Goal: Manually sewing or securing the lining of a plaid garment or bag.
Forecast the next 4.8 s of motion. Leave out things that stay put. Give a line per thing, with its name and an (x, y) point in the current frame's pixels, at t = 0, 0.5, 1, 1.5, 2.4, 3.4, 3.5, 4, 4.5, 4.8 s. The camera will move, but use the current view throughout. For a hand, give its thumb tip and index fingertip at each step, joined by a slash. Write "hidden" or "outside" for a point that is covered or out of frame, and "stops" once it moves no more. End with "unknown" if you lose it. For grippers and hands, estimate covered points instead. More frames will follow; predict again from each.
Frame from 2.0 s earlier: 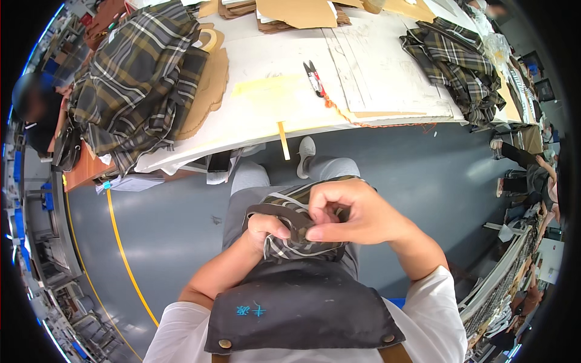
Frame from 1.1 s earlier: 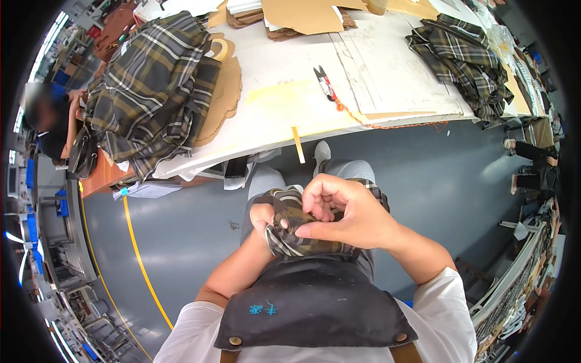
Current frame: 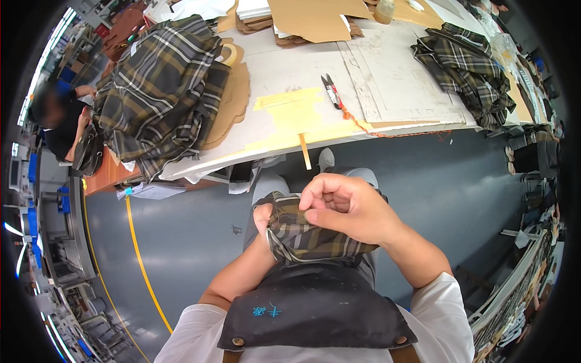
plaid fabric lining with brown trim: (309, 233) (309, 239) (298, 229) (130, 23) hidden hidden hidden hidden hidden hidden
plaid fabric lining with brown trim: hidden hidden hidden (466, 62) (347, 203) (349, 219) (350, 219) (352, 198) (339, 214) (337, 217)
left hand: (267, 211)/(308, 204) (268, 211)/(312, 200) (214, 241)/(246, 201) (101, 44)/(107, 41) (328, 210)/(330, 198) (301, 220)/(291, 206) (317, 220)/(309, 212) (311, 222)/(314, 207) (302, 234)/(325, 213) (305, 218)/(322, 211)
right hand: (304, 227)/(305, 210) (297, 221)/(301, 210) (332, 184)/(331, 185) (463, 66)/(461, 55) (365, 215)/(364, 188) (348, 216)/(338, 203) (340, 216)/(327, 200) (339, 212)/(329, 198) (332, 234)/(341, 222) (325, 231)/(337, 219)

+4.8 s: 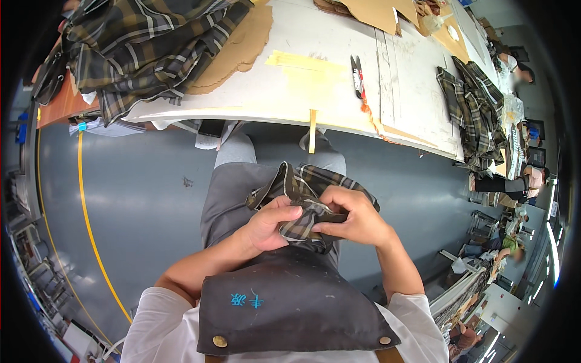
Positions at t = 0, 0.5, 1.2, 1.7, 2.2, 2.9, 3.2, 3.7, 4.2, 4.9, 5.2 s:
plaid fabric lining with brown trim: (307, 200) (301, 200) (303, 195) (307, 193) (311, 192) (307, 181) (306, 185) (305, 188) (301, 190) (303, 188) (306, 186)
red-handled thread snips: (358, 78) (358, 78) (358, 78) (358, 78) (358, 78) (358, 78) (358, 78) (358, 78) (358, 78) (358, 78) (377, 83)
left hand: (298, 209)/(316, 203) (297, 176)/(310, 175) (297, 163)/(311, 163) (300, 162)/(309, 163) (300, 153)/(307, 155) (307, 138)/(310, 137) (307, 149)/(315, 148) (307, 142)/(313, 140) (305, 141)/(311, 140) (306, 139)/(311, 144) (310, 139)/(314, 144)
right hand: (314, 225)/(329, 216) (310, 190)/(315, 191) (319, 162)/(319, 165) (322, 159)/(322, 166) (321, 157)/(322, 165) (313, 168)/(321, 173) (313, 168)/(321, 172) (322, 142)/(319, 145) (314, 145)/(313, 143) (354, 106)/(359, 98) (373, 93)/(379, 85)

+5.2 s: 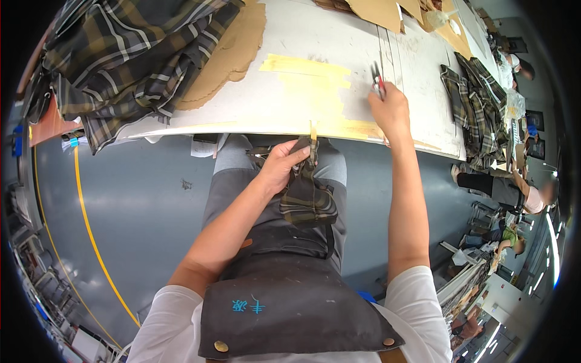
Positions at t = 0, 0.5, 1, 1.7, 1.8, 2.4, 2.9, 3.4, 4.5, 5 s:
red-handled thread snips: (379, 84) (328, 183) (325, 174) (365, 96) stops
left hand: (308, 147)/(313, 152) (308, 147)/(313, 149) (307, 148)/(314, 145) (308, 148)/(313, 149) (308, 146)/(313, 146) (307, 148)/(312, 144) (306, 149)/(312, 145) (299, 158)/(289, 143) (303, 151)/(300, 151) (290, 154)/(282, 139)
right hand: (374, 95)/(380, 86) (340, 175)/(322, 195) (335, 162)/(320, 184) (335, 139)/(339, 136) (318, 146)/(321, 146) (317, 142)/(316, 145) (319, 146)/(316, 150) (315, 150)/(318, 152) (314, 151)/(317, 150) (313, 148)/(313, 150)

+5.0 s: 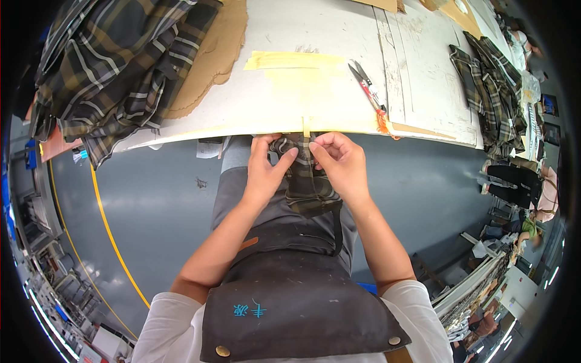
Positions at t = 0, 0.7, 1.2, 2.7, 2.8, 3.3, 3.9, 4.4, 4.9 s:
plaid fabric lining with brown trim: (307, 180) (301, 184) (299, 186) (301, 203) (308, 212) (321, 226) (306, 254) (312, 262) (315, 256)
left hand: (291, 151)/(282, 136) (306, 151)/(315, 141) (305, 148)/(313, 141) (273, 211)/(261, 202) (279, 218)/(268, 211) (287, 240)/(287, 230) (281, 290)/(308, 263) (303, 259)/(323, 240) (304, 253)/(325, 240)
right hand: (313, 145)/(314, 147) (314, 148)/(317, 150) (313, 149)/(316, 149) (321, 231)/(324, 222) (326, 243)/(327, 235) (344, 253)/(340, 248) (342, 262)/(338, 258) (308, 264)/(311, 253) (308, 282)/(305, 256)

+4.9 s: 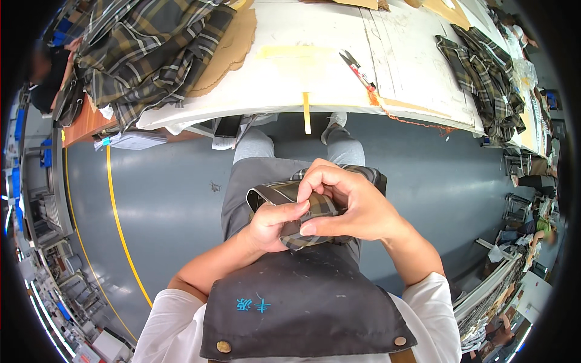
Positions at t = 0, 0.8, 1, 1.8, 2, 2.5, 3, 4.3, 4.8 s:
plaid fabric lining with brown trim: (313, 207) (315, 225) (326, 220) (313, 236) (311, 226) (311, 206) (340, 186) (298, 195) (292, 185)
left hand: (302, 203)/(325, 197) (273, 265)/(308, 208) (291, 236)/(298, 210) (292, 241)/(310, 218) (288, 228)/(308, 206) (292, 210)/(308, 197) (289, 230)/(290, 208) (295, 184)/(314, 175) (295, 163)/(307, 166)
right hand: (307, 234)/(302, 201) (339, 238)/(347, 231) (353, 256)/(364, 249) (335, 243)/(344, 238) (333, 230)/(342, 229) (322, 210)/(334, 207) (381, 193)/(383, 178) (317, 200)/(307, 188) (317, 163)/(315, 164)

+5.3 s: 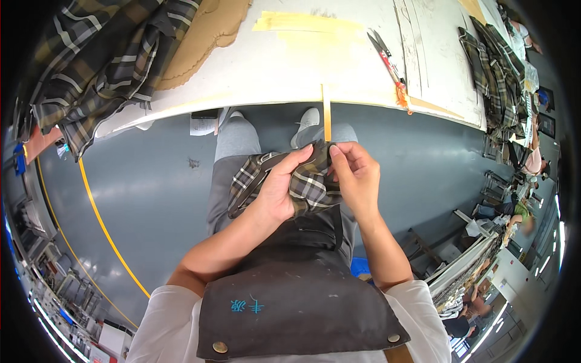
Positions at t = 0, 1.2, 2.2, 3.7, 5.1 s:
plaid fabric lining with brown trim: (300, 181) (306, 156) (317, 166) (324, 175) (330, 173)
left hand: (307, 147)/(322, 149) (309, 132)/(320, 137) (320, 117)/(331, 104) (320, 119)/(324, 111) (319, 126)/(316, 122)
right hand: (333, 149)/(330, 150) (330, 157)/(338, 157) (332, 165)/(338, 164) (333, 131)/(331, 126) (333, 127)/(334, 126)

